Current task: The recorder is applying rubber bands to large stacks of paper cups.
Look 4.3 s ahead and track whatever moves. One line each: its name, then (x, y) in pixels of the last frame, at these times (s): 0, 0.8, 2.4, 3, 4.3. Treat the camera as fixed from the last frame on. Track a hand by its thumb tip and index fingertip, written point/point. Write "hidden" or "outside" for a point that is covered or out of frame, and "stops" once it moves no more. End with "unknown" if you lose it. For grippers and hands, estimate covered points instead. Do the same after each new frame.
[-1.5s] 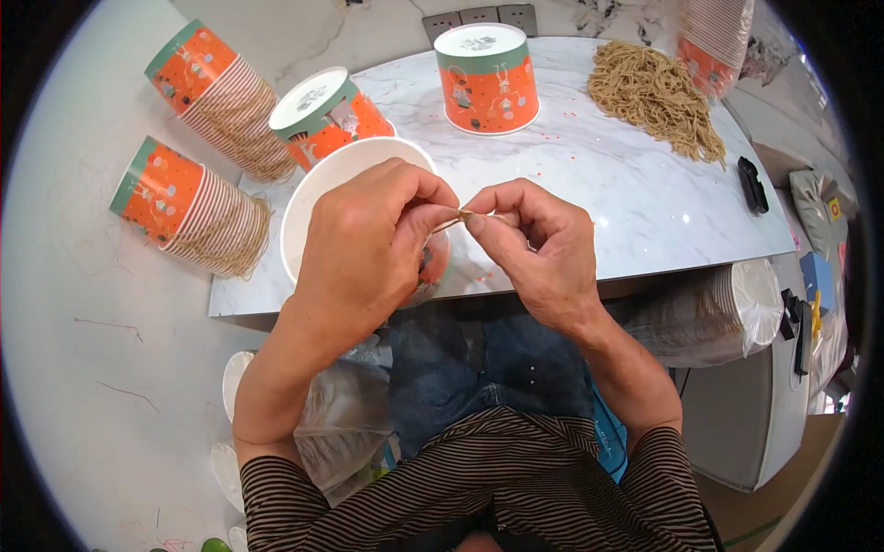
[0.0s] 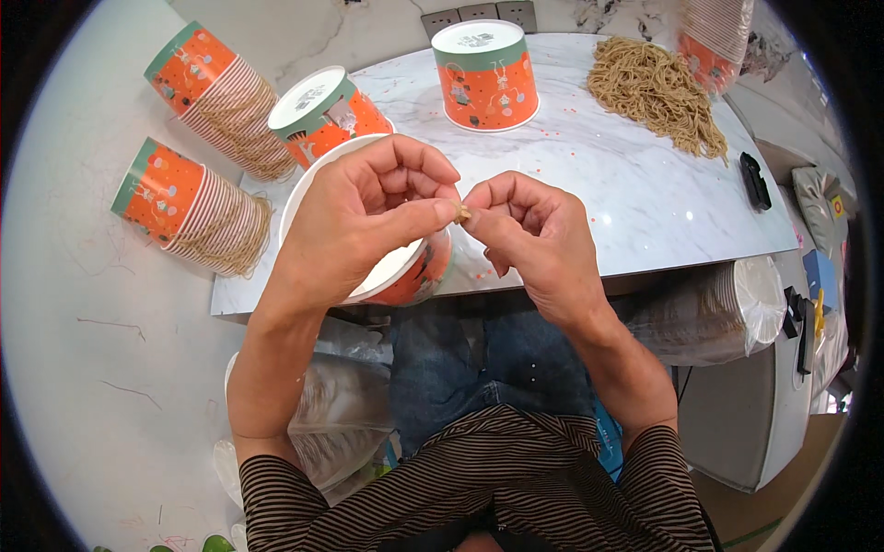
orange and green paper bucket: (367, 224) (367, 224) (367, 224) (367, 224) (333, 152)
piece of tan twine: (463, 214) (470, 223) (495, 231) (558, 250) (512, 184)
left hand: (445, 205)/(440, 179) (453, 209)/(446, 178) (447, 219)/(454, 200) (511, 254)/(525, 239) (362, 232)/(377, 218)
right hand: (465, 219)/(461, 217) (486, 214)/(481, 225) (535, 242)/(531, 245) (564, 245)/(550, 245) (692, 162)/(686, 162)

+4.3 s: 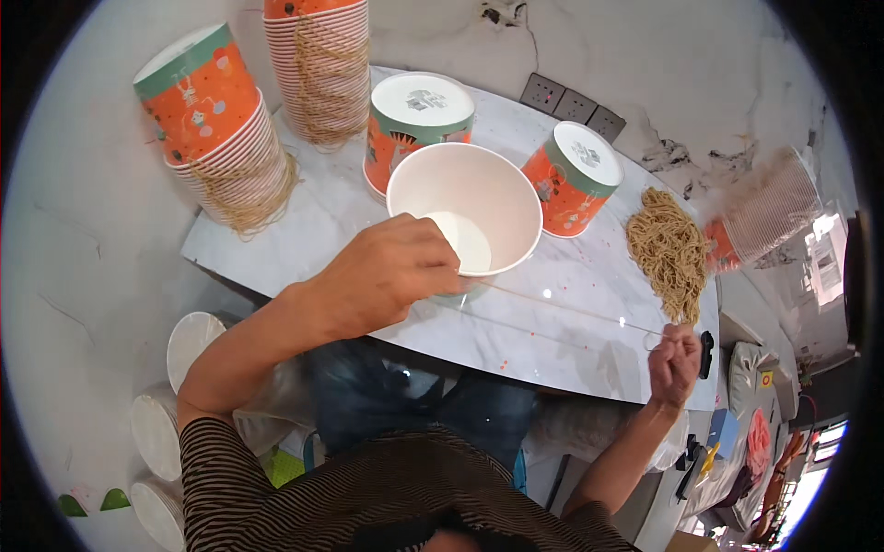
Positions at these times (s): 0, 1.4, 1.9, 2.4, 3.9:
orange and green paper bucket: (463, 215) (524, 194) (531, 257) (555, 267) (524, 251)
piece of tan twine: (559, 305) (612, 255) (548, 208) (609, 256) (575, 261)
left hand: (424, 284)/(452, 285) (556, 247)/(585, 214) (453, 288)/(511, 279) (597, 263)/(619, 228) (509, 320)/(536, 288)
right hand: (676, 339)/(671, 336) (730, 242)/(697, 227) (637, 214)/(626, 220) (617, 263)/(608, 251) (546, 339)/(555, 329)

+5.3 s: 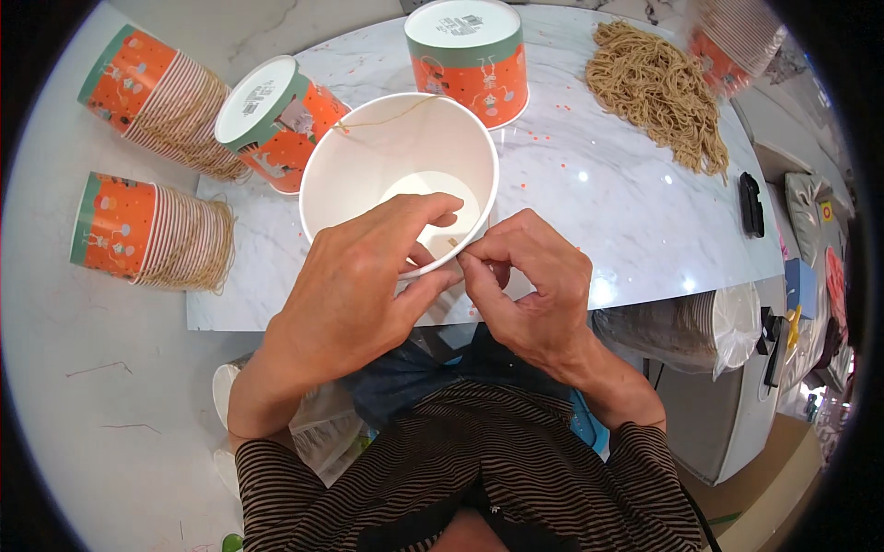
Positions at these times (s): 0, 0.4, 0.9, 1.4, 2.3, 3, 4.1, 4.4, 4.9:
orange and green paper bucket: (401, 188) (396, 190) (410, 210) stops
piece of tan twine: (435, 99) (429, 102) (439, 227) (480, 168) (464, 201) (460, 197) (491, 227) (461, 196) (467, 206)
left hand: (444, 275)/(455, 208) (443, 247)/(448, 236) (397, 194)/(401, 207) (446, 232)/(444, 228) (455, 228)/(454, 242) (462, 231)/(455, 241) (482, 271)/(483, 208) (483, 287)/(493, 219) (461, 274)/(465, 259)
right hand: (469, 265)/(471, 255) (470, 260)/(473, 254) (478, 271)/(479, 269) (516, 216)/(515, 198) (520, 213)/(498, 208) (482, 249)/(488, 233) (515, 273)/(509, 260) (515, 277)/(510, 269) (501, 265)/(490, 229)

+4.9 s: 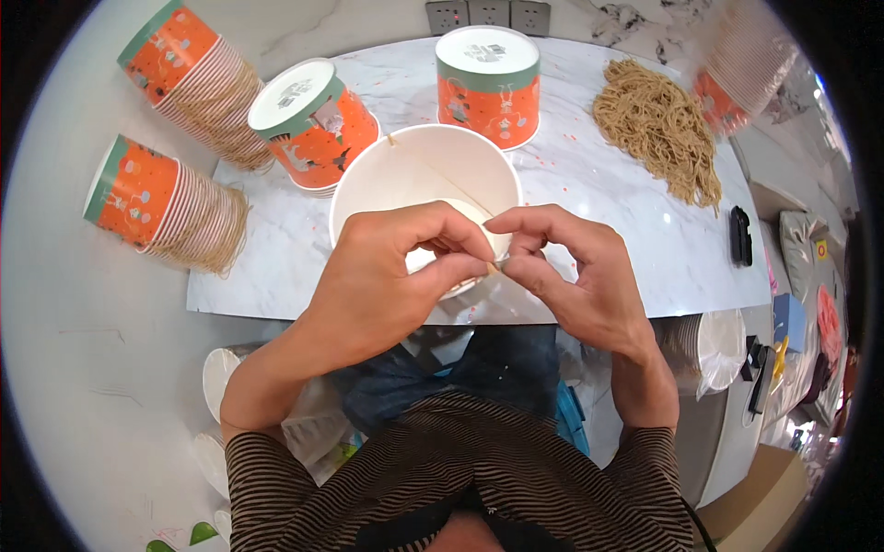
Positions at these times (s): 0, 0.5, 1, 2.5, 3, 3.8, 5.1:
orange and green paper bucket: (427, 210) (427, 210) (427, 210) (427, 210) (427, 210) (472, 180) (445, 215)
piece of tan twine: (481, 210) (501, 216) (505, 219) (528, 199) (517, 208) (567, 193) hidden
left hand: (470, 270)/(474, 257) (458, 266)/(465, 256) (459, 258)/(458, 245) (467, 258)/(463, 255) (509, 261)/(509, 244) (452, 250)/(466, 238) (339, 182)/(332, 154)
right hand: (507, 264)/(499, 233) (492, 269)/(491, 261) (497, 279)/(498, 272) (537, 242)/(534, 244) (546, 229)/(533, 237) (559, 266)/(560, 255) (558, 207)/(545, 157)

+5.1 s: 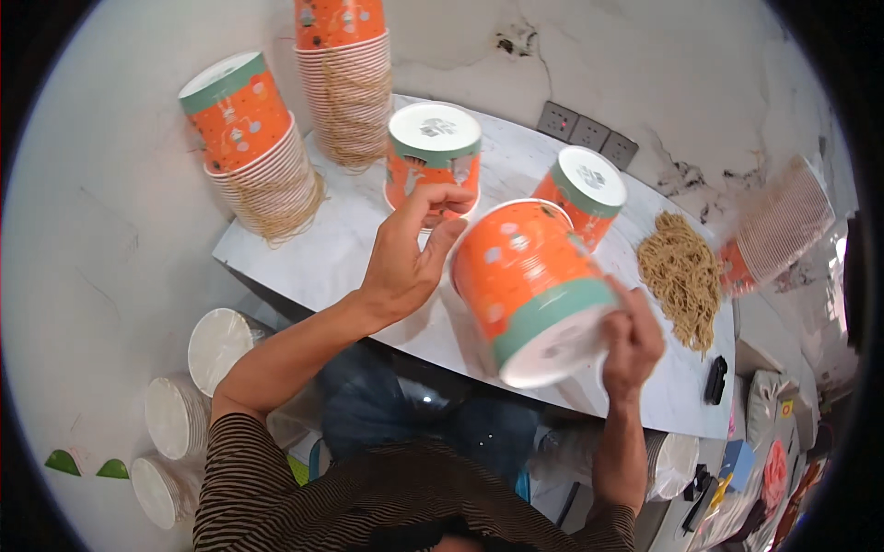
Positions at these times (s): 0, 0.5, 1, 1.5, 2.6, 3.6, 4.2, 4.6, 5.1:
orange and green paper bucket: (532, 293) (428, 26) (218, 91) (233, 108) (245, 109) stops
orange and green paper bucket: (579, 196) (579, 196) (579, 196) (579, 196) (579, 211) (575, 271) stops
piece of tan twine: hidden hidden hidden hidden hidden hidden (647, 325) (627, 338) (604, 356)
left hand: (464, 227)/(466, 202) (417, 276)/(416, 260) (428, 281)/(426, 268) (432, 288)/(430, 282) (550, 251)/(543, 233) (514, 304)/(536, 292) (539, 396)/(561, 369) (562, 387)/(563, 374) (532, 391)/(522, 398)
right hand: (604, 317)/(611, 278) (555, 23)/(526, 22) (262, 5)/(265, 19) (262, 40)/(284, 47) (608, 269)/(606, 268) (671, 272)/(677, 275) (598, 359)/(586, 364) (582, 368)/(569, 370) (540, 404)/(570, 362)

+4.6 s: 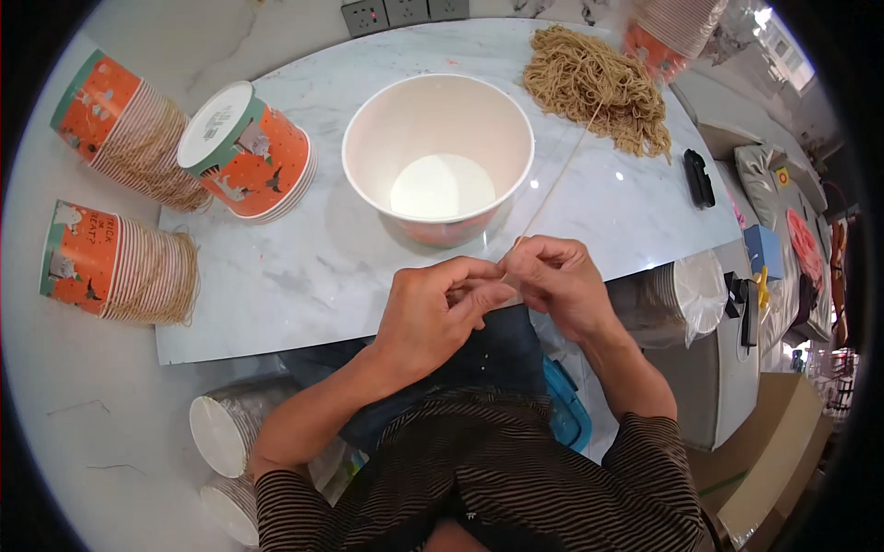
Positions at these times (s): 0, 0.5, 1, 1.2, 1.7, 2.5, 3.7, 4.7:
orange and green paper bucket: (438, 159) (438, 159) (438, 159) (438, 159) (406, 185) (404, 186) (390, 196) (390, 196)
piece of tan twine: (550, 190) (533, 226) (542, 223) (548, 229) (551, 209) (556, 192) (535, 197) (489, 205)
left hand: (501, 291)/(498, 272) (467, 315)/(465, 325) (426, 333)/(422, 333) (397, 233)/(397, 195) (440, 266)/(451, 214) (445, 267)/(449, 205) (423, 202)/(432, 202) (455, 205)/(443, 219)
right hand: (512, 256)/(502, 265) (484, 326)/(484, 265) (504, 298)/(508, 293) (509, 286)/(513, 282) (494, 275)/(491, 261) (483, 263)/(484, 254) (471, 247)/(467, 242) (487, 249)/(480, 207)

